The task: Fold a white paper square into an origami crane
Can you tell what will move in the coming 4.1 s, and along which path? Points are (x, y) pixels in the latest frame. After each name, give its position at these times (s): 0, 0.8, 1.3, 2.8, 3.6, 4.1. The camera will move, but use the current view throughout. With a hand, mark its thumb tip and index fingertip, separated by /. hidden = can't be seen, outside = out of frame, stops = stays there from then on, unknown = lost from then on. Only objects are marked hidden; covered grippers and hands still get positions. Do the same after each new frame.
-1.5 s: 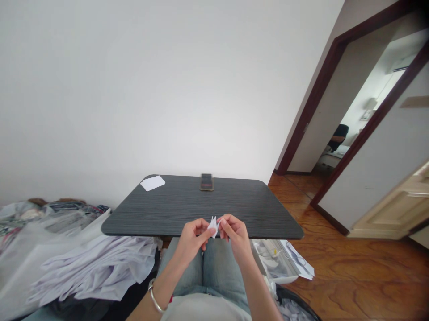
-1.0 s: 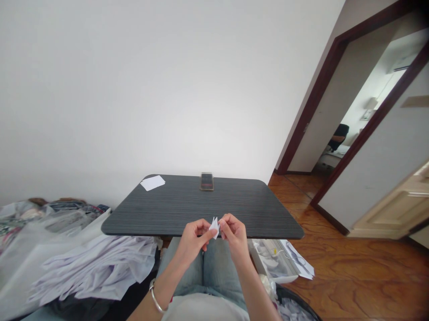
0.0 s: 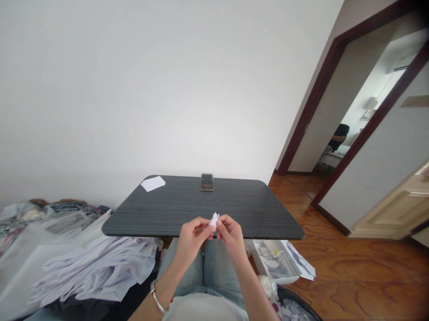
white origami paper crane: (214, 223) (213, 218) (217, 223) (211, 232) (213, 229) (213, 228)
left hand: (216, 227)/(216, 226) (211, 225)/(213, 223) (213, 226)/(218, 227) (217, 233)/(206, 231) (217, 230)/(208, 227) (219, 232)/(214, 229)

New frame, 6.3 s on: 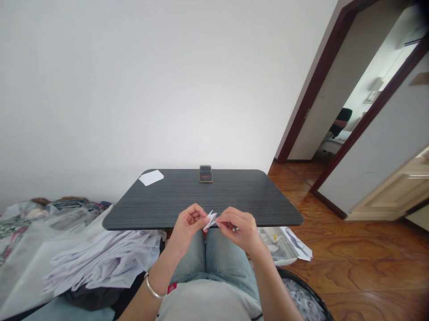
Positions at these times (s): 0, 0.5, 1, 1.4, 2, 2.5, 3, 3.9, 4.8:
right hand: (220, 223)/(215, 226) (222, 221)/(217, 224) (221, 223)/(215, 228) (221, 224)/(215, 227) (220, 221)/(218, 225) (218, 222)/(219, 227) (220, 221)/(231, 214) (214, 219)/(214, 222) (222, 211)/(214, 219)

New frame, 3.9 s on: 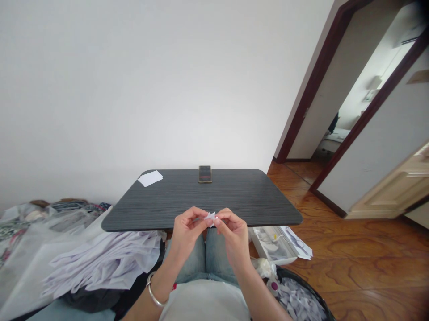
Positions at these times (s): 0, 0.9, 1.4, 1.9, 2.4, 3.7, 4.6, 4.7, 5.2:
left hand: (214, 220)/(209, 220) (213, 218)/(207, 214) (213, 219)/(206, 213) (214, 219)/(206, 212) (212, 217)/(206, 213) (210, 217)/(205, 217) (209, 217)/(212, 218) (209, 215)/(212, 218) (212, 219)/(206, 219)
right hand: (215, 219)/(215, 222) (222, 211)/(214, 219) (216, 215)/(213, 218) (215, 214)/(212, 223) (217, 210)/(214, 215) (211, 217)/(212, 216) stops

